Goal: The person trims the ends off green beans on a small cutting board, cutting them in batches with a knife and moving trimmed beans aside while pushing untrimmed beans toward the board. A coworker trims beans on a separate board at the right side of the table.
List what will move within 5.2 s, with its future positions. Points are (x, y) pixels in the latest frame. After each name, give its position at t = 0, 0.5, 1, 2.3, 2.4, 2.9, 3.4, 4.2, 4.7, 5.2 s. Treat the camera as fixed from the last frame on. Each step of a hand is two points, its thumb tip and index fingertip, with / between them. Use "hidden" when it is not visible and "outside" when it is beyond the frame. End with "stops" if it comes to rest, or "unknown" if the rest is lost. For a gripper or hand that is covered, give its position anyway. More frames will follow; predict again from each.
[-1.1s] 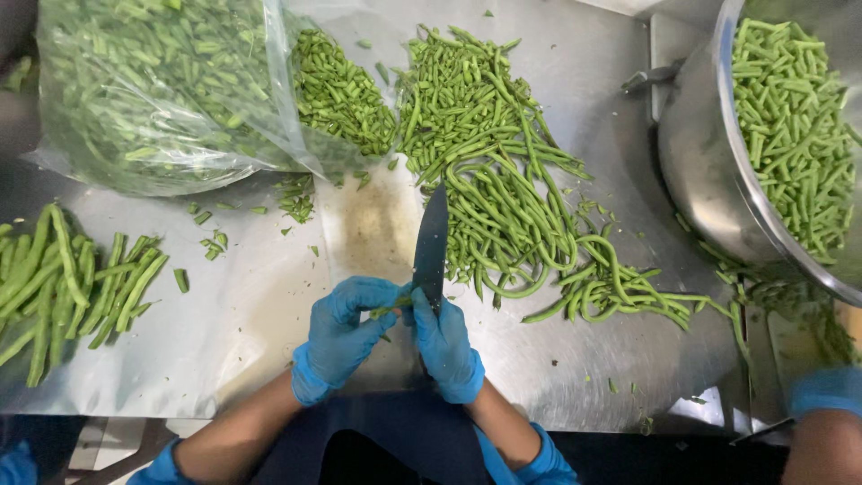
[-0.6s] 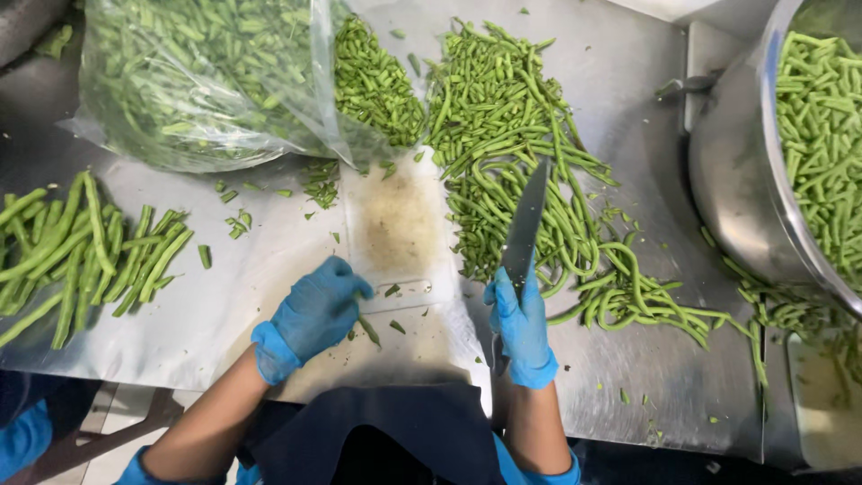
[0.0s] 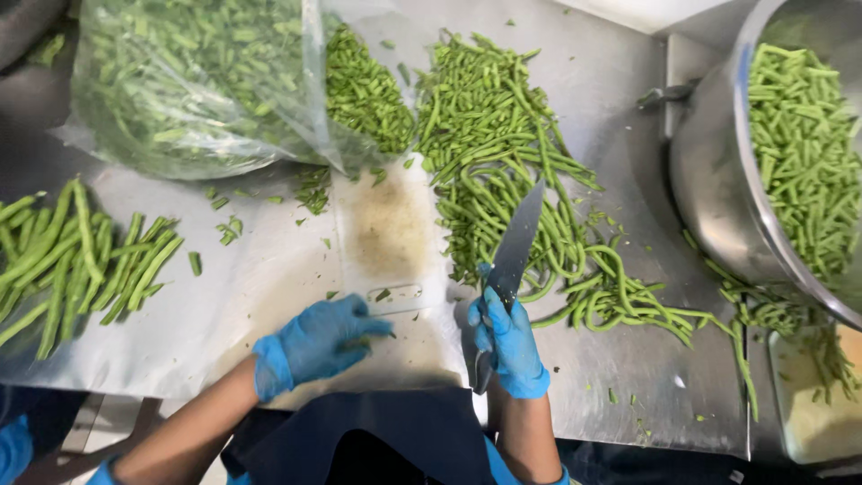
large steel kitchen knife: (508, 273) (565, 318) (567, 329) (559, 288) (552, 287) (625, 319) (521, 302) (568, 344) (484, 329) (535, 318)
straight green bean: hidden hidden hidden (521, 303) (519, 305) (442, 260) (478, 299) hidden hidden (413, 301)
slim pointed green bean: hidden hidden hidden (552, 387) (552, 387) (552, 387) (552, 387) (480, 357) (550, 406) (536, 362)
left hand: (363, 348)/(384, 325) (386, 188)/(393, 155) (509, 201)/(535, 176) (510, 285)/(525, 275) (511, 293)/(519, 284) (439, 261)/(440, 243) (480, 306)/(479, 291) (415, 328)/(429, 312) (457, 364)/(477, 348) (436, 301)/(441, 292)
right hand: (492, 295)/(481, 279) (563, 316)/(543, 296) (567, 325)/(547, 304) (550, 307)/(530, 305) (546, 306)/(522, 304) (604, 327)/(574, 322) (516, 330)/(508, 302) (558, 359)/(535, 347) (486, 372)/(486, 347) (529, 336)/(497, 346)

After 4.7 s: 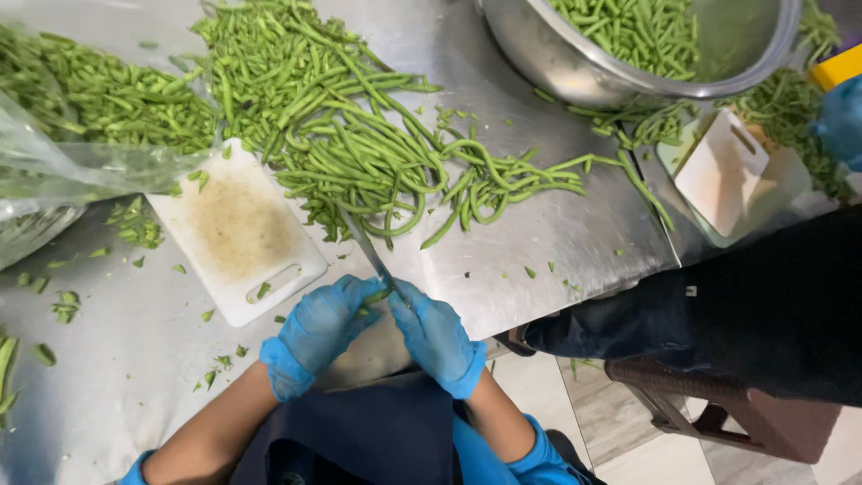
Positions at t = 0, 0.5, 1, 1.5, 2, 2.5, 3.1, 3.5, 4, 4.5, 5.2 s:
large steel kitchen knife: (381, 269) (423, 235) (399, 238) (457, 213) (415, 213) (501, 197) (382, 215) (380, 226) (305, 238) (504, 205) (413, 203)
slim pointed green bean: (373, 299) (298, 262) (302, 232) hidden hidden hidden hidden hidden hidden hidden hidden
long curved green bean: hidden hidden hidden (382, 160) (387, 245) (250, 219) (299, 233) (308, 235) (306, 267) hidden hidden
left hand: (370, 314)/(380, 290) (311, 267)/(310, 256) (348, 237)/(363, 231) (363, 167)/(376, 157) (366, 254)/(378, 239) (244, 219)/(244, 207) (288, 251)/(293, 241) (287, 260)/(293, 247) (300, 217)/(316, 212) (346, 178)/(350, 157) (354, 233)/(351, 206)
right hand: (400, 307)/(393, 286) (423, 255)/(403, 279) (403, 255)/(379, 275) (452, 225)/(429, 236) (416, 229)/(394, 241) (498, 205)/(470, 209) (387, 209)/(349, 215) (391, 217)/(350, 216) (333, 274)/(323, 296) (497, 216)/(466, 206) (409, 219)/(402, 211)

